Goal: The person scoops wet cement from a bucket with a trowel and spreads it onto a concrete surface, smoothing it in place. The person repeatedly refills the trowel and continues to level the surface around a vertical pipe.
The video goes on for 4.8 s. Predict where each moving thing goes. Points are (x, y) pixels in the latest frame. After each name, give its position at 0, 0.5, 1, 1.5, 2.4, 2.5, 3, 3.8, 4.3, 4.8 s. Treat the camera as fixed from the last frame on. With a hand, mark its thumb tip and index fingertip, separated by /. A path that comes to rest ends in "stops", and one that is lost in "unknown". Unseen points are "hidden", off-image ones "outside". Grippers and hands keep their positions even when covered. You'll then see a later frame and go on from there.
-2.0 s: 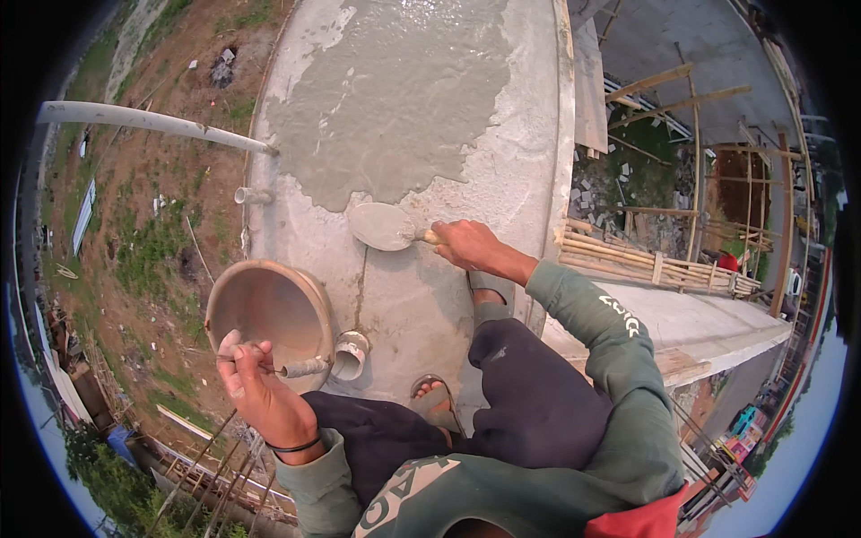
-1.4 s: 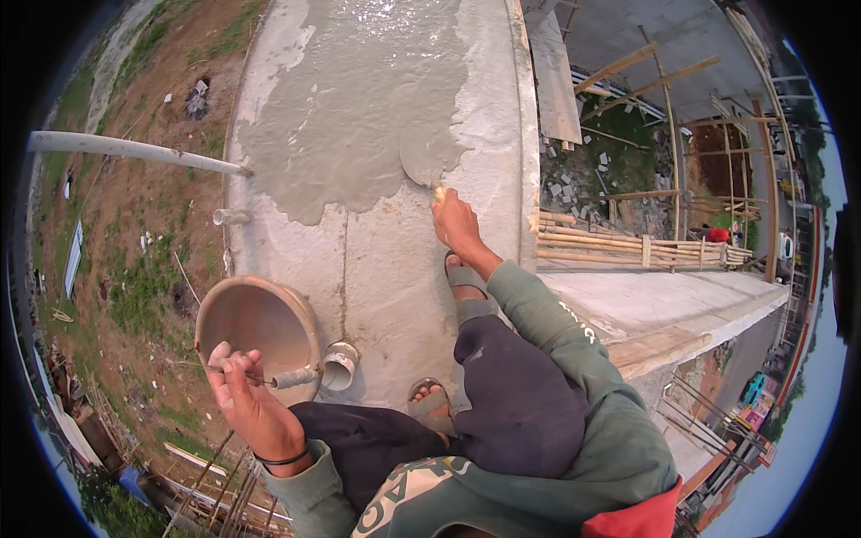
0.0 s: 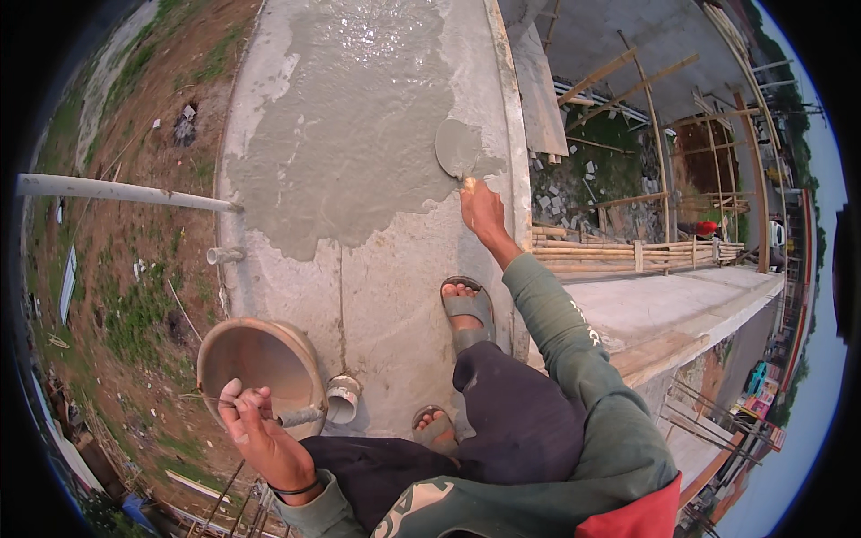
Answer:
oval trowel with wooden handle: (459, 153) (390, 204) (416, 109) (474, 68) (364, 192) (379, 150) (344, 178) (339, 149) (342, 137) (335, 138)
empty orange-brown bucket with wire handle: (260, 377) (257, 373) (251, 371) (246, 372) (241, 384) stops
left hand: (238, 401)/(233, 382) (243, 393)/(238, 378) (243, 394)/(233, 382) (239, 399)/(233, 387) (235, 447)/(236, 434) stops
right hand: (462, 194)/(473, 193) (440, 217)/(444, 209) (453, 120)/(461, 120) (482, 90)/(489, 85) (420, 196)/(414, 178) (421, 184)/(418, 164) (393, 188)/(388, 170) (381, 180)/(376, 160) (385, 174)/(379, 153) (378, 173)/(373, 153)

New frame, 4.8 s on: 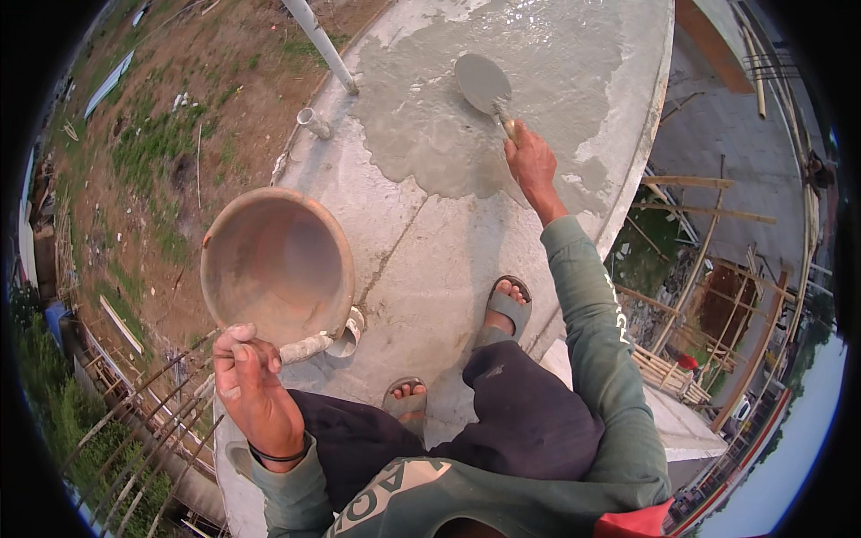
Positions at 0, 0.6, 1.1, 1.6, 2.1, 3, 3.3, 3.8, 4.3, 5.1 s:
oval trowel with wooden handle: (487, 90) (429, 136) (385, 166) (436, 136) (448, 129) (455, 174) (424, 238) (400, 242) (383, 280) (451, 182)
empty orange-brown bucket with wire handle: (277, 269) (266, 274) (265, 278) (255, 280) (261, 288) (258, 290) (254, 293) (256, 295) (255, 297) (263, 289)
left hand: (238, 348)/(244, 330) (242, 347)/(250, 330) (158, 360)/(165, 336) (106, 329)/(131, 310) (139, 318)/(162, 313) (144, 317)/(169, 311) (146, 316)/(172, 310) (143, 320)/(168, 312) stops
right hand: (505, 146)/(511, 126) (468, 170)/(468, 149) (440, 193)/(436, 170) (481, 185)/(479, 163) (485, 177)/(481, 154) (492, 234)/(492, 207) (472, 286)/(468, 259) (452, 281)/(443, 255) (438, 312)/(424, 289) (507, 213)/(502, 190)

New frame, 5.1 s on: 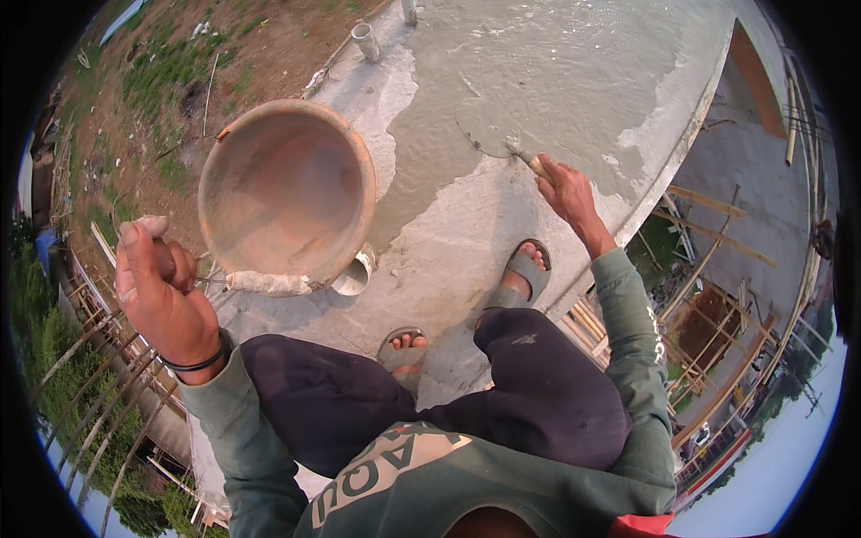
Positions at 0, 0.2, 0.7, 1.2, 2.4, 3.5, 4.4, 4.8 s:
oval trowel with wooden handle: (494, 133) (523, 118) (549, 132) (538, 167) (405, 101) (411, 125) (459, 216) (461, 227)
empty orange-brown bucket with wire handle: (288, 196) (296, 190) (294, 190) (257, 210) outside (201, 468) (220, 493) (220, 493)
bucket of wet cement: (231, 408) (231, 408) (231, 408) (231, 408) (231, 408) (231, 408) (246, 390) (277, 373)
left hand: (128, 225)/(158, 219) (132, 221)/(160, 215) (175, 279)/(171, 270) (243, 262)/(240, 245) outside (254, 465)/(258, 443) (232, 438)/(234, 413) (217, 410)/(231, 381)
right hand: (545, 177)/(543, 153) (563, 178)/(564, 155) (561, 196)/(566, 171) (562, 225)/(571, 204) (467, 106)/(453, 87) (447, 126)/(462, 116) (490, 261)/(498, 242) (486, 280)/(497, 260)

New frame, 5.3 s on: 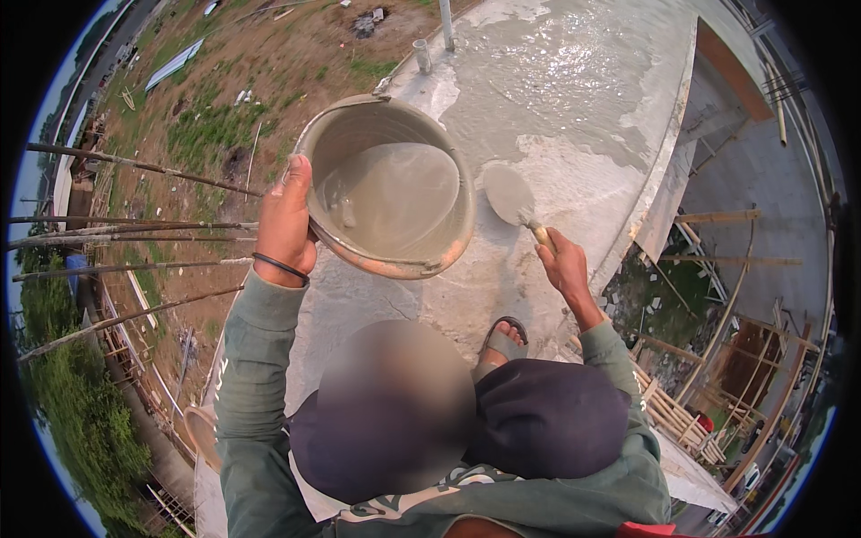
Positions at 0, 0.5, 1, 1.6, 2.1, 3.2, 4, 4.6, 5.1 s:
oval trowel with wooden handle: (513, 200) (501, 181) (497, 187) (498, 193) (475, 177) (423, 167) (447, 141) (448, 160) (445, 165)
bucket of wet cement: (386, 187) (412, 150) (417, 152) (339, 220) (301, 327) (248, 315) stops
left hand: (297, 155)/(323, 154) (357, 90)/(365, 105) (358, 91)/(372, 107) (228, 266)/(266, 239) (250, 386)/(267, 358) (219, 400)/(222, 399) (396, 205)/(389, 199) (390, 207)/(394, 204) (391, 216)/(393, 217)
right hand: (539, 246)/(547, 229) (532, 220)/(537, 207) (526, 221)/(532, 207) (523, 224)/(530, 210) (507, 211)/(513, 194) (475, 148)/(451, 144) (499, 170)/(488, 145) (510, 178)/(495, 151) (506, 185)/(495, 160)

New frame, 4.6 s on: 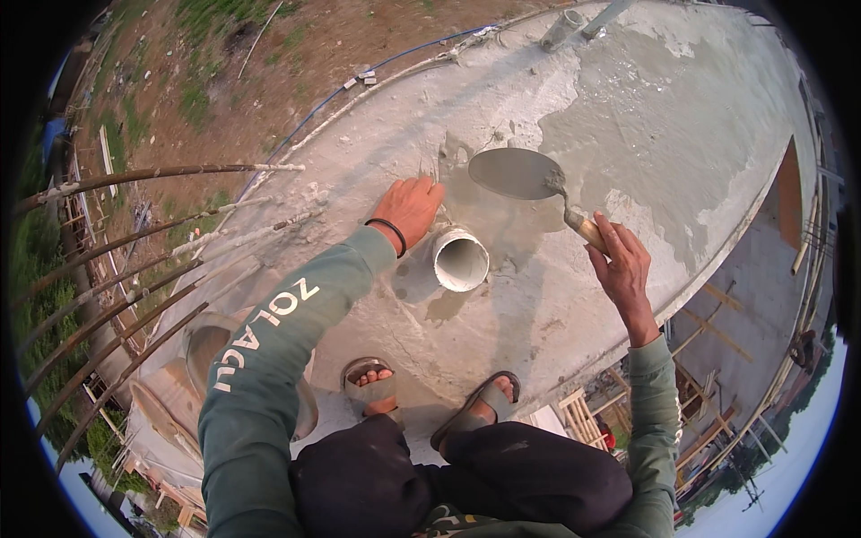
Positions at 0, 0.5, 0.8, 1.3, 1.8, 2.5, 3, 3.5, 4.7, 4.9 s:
oval trowel with wooden handle: (526, 179) (518, 183) (521, 189) (493, 203) (485, 193) (547, 224) (579, 268) (582, 323) stops
left hand: (426, 203)/(430, 200) (423, 214)/(425, 216) (426, 217)/(426, 219) (421, 224)/(418, 227) (417, 247)/(413, 246) (420, 201)/(423, 208) (417, 240)/(416, 247) (387, 233)/(391, 240) (388, 227)/(393, 224) (375, 232)/(376, 227)
right hand: (590, 247)/(595, 214) (581, 253)/(588, 222) (577, 260)/(586, 230) (556, 259)/(561, 234) (551, 252)/(559, 225) (568, 290)/(567, 275) (573, 311)/(567, 305) (419, 279)/(411, 258) (387, 251)/(382, 243) (386, 249)/(386, 243)

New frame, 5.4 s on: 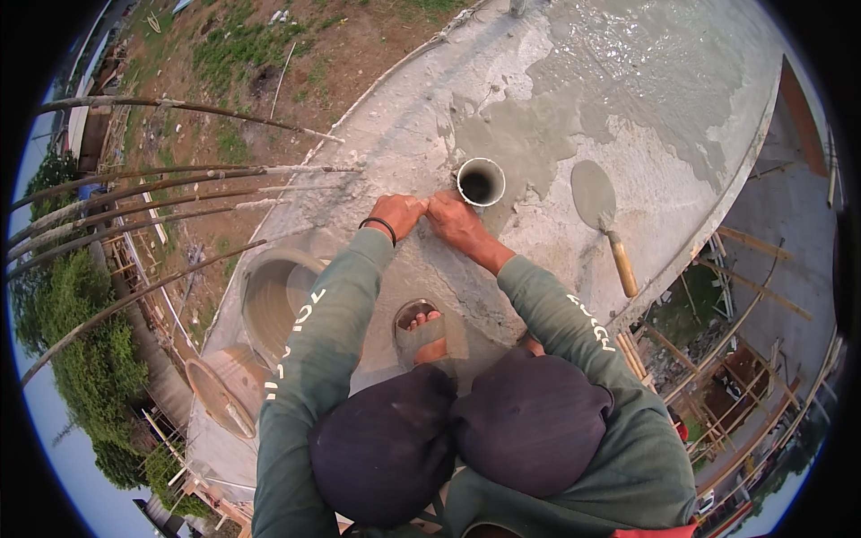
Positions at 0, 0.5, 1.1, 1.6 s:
oval trowel with wooden handle: (597, 210) (597, 210) (597, 210) (606, 195)
left hand: (423, 204)/(414, 213) (448, 238)/(436, 242) (548, 222)/(519, 212) (373, 222)/(355, 154)
right hand: (428, 213)/(432, 210) (444, 245)/(446, 241) (585, 258)/(596, 233) (606, 250)/(622, 246)

